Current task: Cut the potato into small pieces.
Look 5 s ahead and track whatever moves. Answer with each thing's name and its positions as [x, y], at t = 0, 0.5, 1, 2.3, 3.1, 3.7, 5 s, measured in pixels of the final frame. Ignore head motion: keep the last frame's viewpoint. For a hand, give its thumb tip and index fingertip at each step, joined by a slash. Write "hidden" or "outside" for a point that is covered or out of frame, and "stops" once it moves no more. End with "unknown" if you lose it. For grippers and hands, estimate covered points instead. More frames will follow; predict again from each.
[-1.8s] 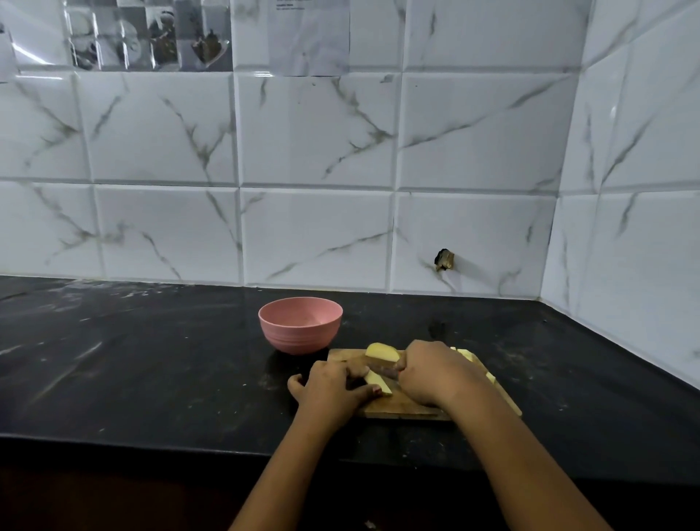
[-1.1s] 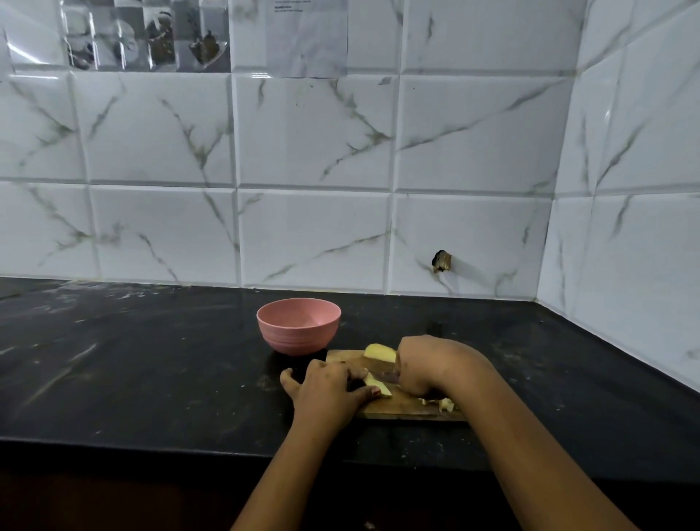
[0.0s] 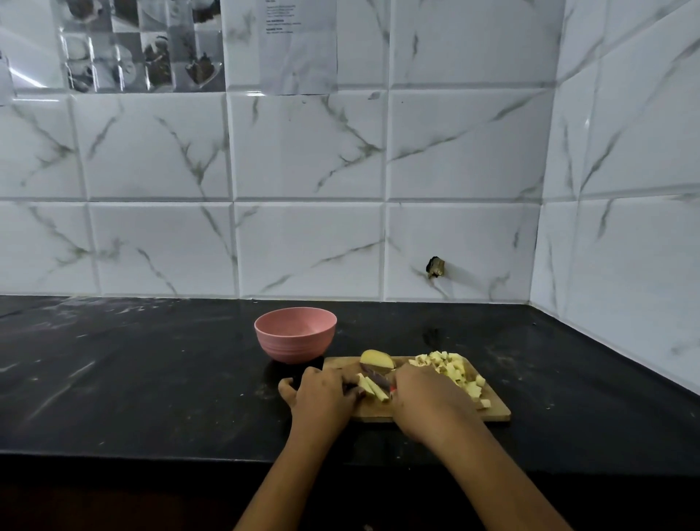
small knife with red handle: [385, 382] [359, 377] [384, 405] [407, 373] [389, 397] [379, 398] [412, 389]
potato slice: [371, 386] [364, 379] [371, 385] [374, 377] [375, 385] [369, 398] [376, 372]
left hand: [358, 379]/[357, 370] [351, 381]/[355, 374] [365, 382]/[357, 374] [355, 365]/[374, 356] [376, 382]/[372, 382] [367, 390]/[362, 384] [372, 363]/[379, 346]
right hand: [400, 399]/[390, 389] [371, 396]/[365, 390] [392, 410]/[382, 395] [409, 378]/[407, 354] [412, 423]/[394, 380] [405, 420]/[382, 372] [427, 393]/[411, 365]

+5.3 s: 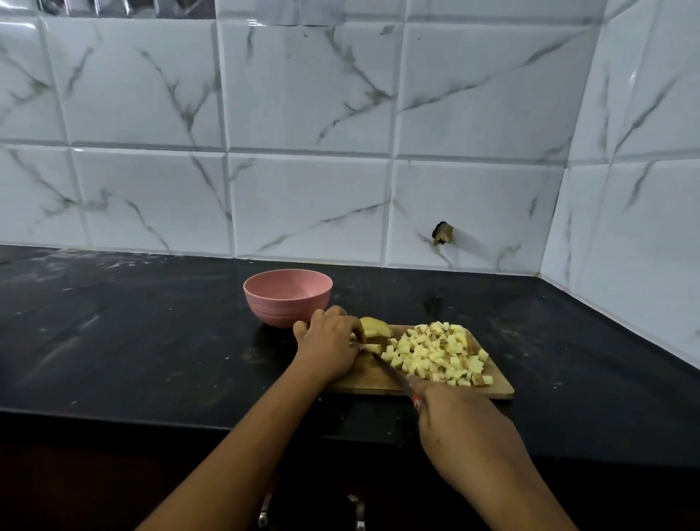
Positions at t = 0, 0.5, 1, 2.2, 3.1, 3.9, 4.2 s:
small knife with red handle: [402, 382] [383, 361] [369, 367] [410, 340] [374, 355] [382, 355] [366, 353]
potato slice: [370, 348] [369, 360] [363, 363] [372, 344] [362, 357] stops
left hand: [363, 337]/[367, 331] [364, 348]/[367, 346] [352, 350]/[355, 343] [369, 330]/[369, 317] [355, 344]/[358, 342] [354, 347]/[356, 341] [353, 345]/[352, 337]
right hand: [427, 390]/[403, 352] [409, 392]/[390, 336] [400, 397]/[379, 338] [428, 351]/[413, 314] [396, 383]/[378, 330] [404, 367]/[384, 325] [388, 378]/[373, 342]

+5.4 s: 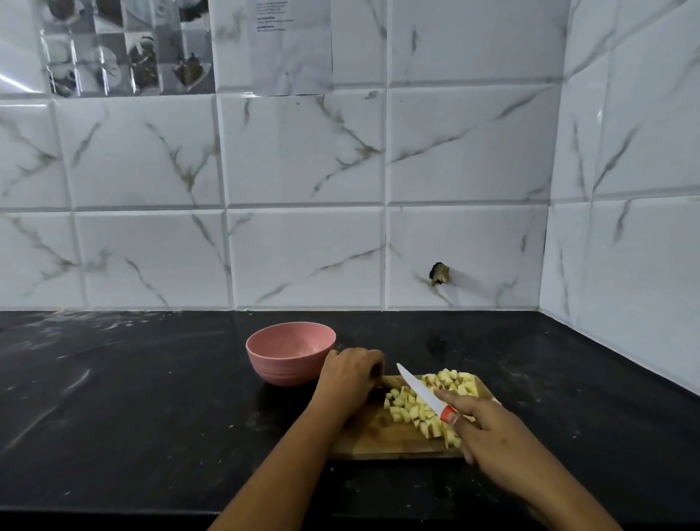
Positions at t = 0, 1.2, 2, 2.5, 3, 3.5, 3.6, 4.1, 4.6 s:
small knife with red handle: [434, 402] [396, 412] [395, 413] [384, 403] [431, 444] [394, 412] [390, 411] [385, 401] [387, 420]
potato slice: [377, 381] [374, 411] stops
left hand: [381, 368]/[384, 366] [368, 407]/[362, 392] [382, 403]/[373, 396] [379, 408]/[369, 397] [378, 407]/[367, 400] [369, 404]/[366, 397] [368, 404]/[365, 396] [367, 403]/[361, 399] [365, 403]/[360, 400]
right hand: [446, 404]/[431, 376] [412, 427]/[391, 382] [408, 424]/[387, 399] [405, 418]/[401, 403] [456, 462]/[443, 440] [413, 432]/[406, 419] [409, 426]/[404, 419] [402, 412]/[390, 407] [417, 440]/[399, 427]

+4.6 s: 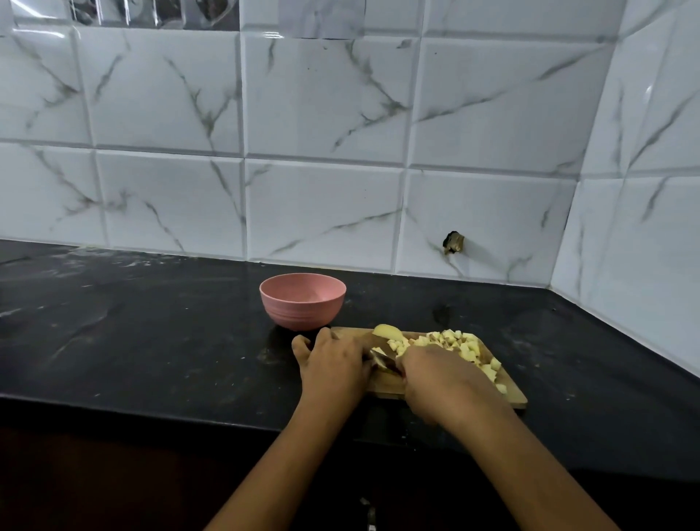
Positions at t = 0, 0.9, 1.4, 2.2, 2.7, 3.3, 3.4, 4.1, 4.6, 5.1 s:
small knife with red handle: [390, 365] [422, 361] [416, 357] [426, 354] [414, 374] [409, 371] [400, 376] [397, 374] [406, 374] [405, 361]
potato slice: [381, 358] [382, 350] [382, 348] [382, 347] [383, 365] [383, 370] [379, 371] [372, 373] [379, 341] [374, 345]
left hand: [370, 349]/[365, 347] [374, 348]/[379, 340] [371, 338]/[378, 338] [370, 348]/[376, 345] [368, 359]/[375, 355] [363, 355]/[376, 357] [366, 356]/[375, 357] [365, 355]/[362, 352] [372, 325]/[374, 321] [358, 339]/[369, 334]
right hand: [417, 383]/[401, 372] [432, 366]/[425, 338] [426, 363]/[418, 335] [436, 363]/[425, 337] [426, 374]/[414, 339] [441, 387]/[415, 336] [429, 399]/[407, 348] [427, 398]/[402, 344] [430, 396]/[411, 350] [429, 380]/[413, 342]

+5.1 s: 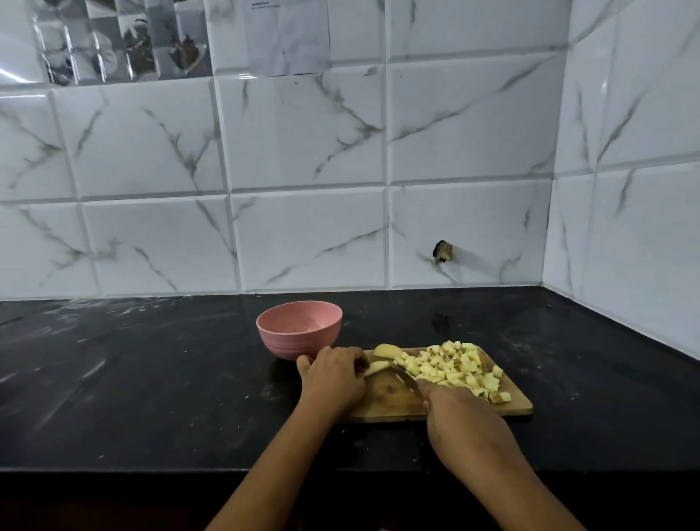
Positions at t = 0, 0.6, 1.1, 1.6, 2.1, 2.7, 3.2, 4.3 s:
potato slice: [376, 367] [377, 364] [381, 365] [382, 366] [375, 382] [377, 384] [375, 389] [382, 368]
left hand: [360, 363]/[369, 356] [362, 355]/[379, 341] [367, 364]/[379, 357] [372, 365]/[378, 356] [372, 377]/[367, 377] [362, 376]/[373, 370] [361, 376]/[360, 368] [374, 359]/[375, 346]
right hand: [434, 397]/[414, 360] [432, 385]/[417, 354] [428, 383]/[417, 356] [428, 378]/[418, 350] [420, 394]/[401, 361] [443, 415]/[407, 354] [429, 413]/[399, 355] [435, 393]/[414, 357]

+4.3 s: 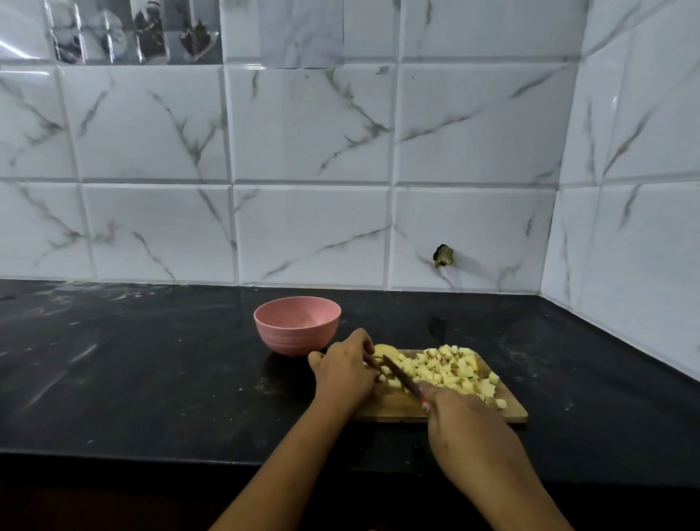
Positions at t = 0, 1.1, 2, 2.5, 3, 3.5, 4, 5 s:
small knife with red handle: [409, 384] [396, 380] [425, 371] [398, 394] [397, 378] [383, 382] [371, 376] [405, 396]
potato slice: [378, 368] [376, 383] hidden hidden hidden hidden hidden hidden
rounded potato slice: [386, 351] [386, 351] [386, 352] [364, 341] [365, 379] [365, 382] [360, 377] [380, 388]
left hand: [370, 359]/[373, 346] [365, 371]/[368, 367] [372, 347]/[382, 334] [360, 333]/[365, 328] [360, 375]/[368, 371] [365, 367]/[359, 362] [363, 366]/[355, 366] [378, 382]/[368, 378]
right hand: [432, 396]/[412, 359] [424, 405]/[400, 349] [449, 385]/[431, 344] [420, 410]/[396, 368] [418, 392]/[398, 352] [408, 399]/[385, 352] [392, 398]/[373, 361] [433, 409]/[410, 363]

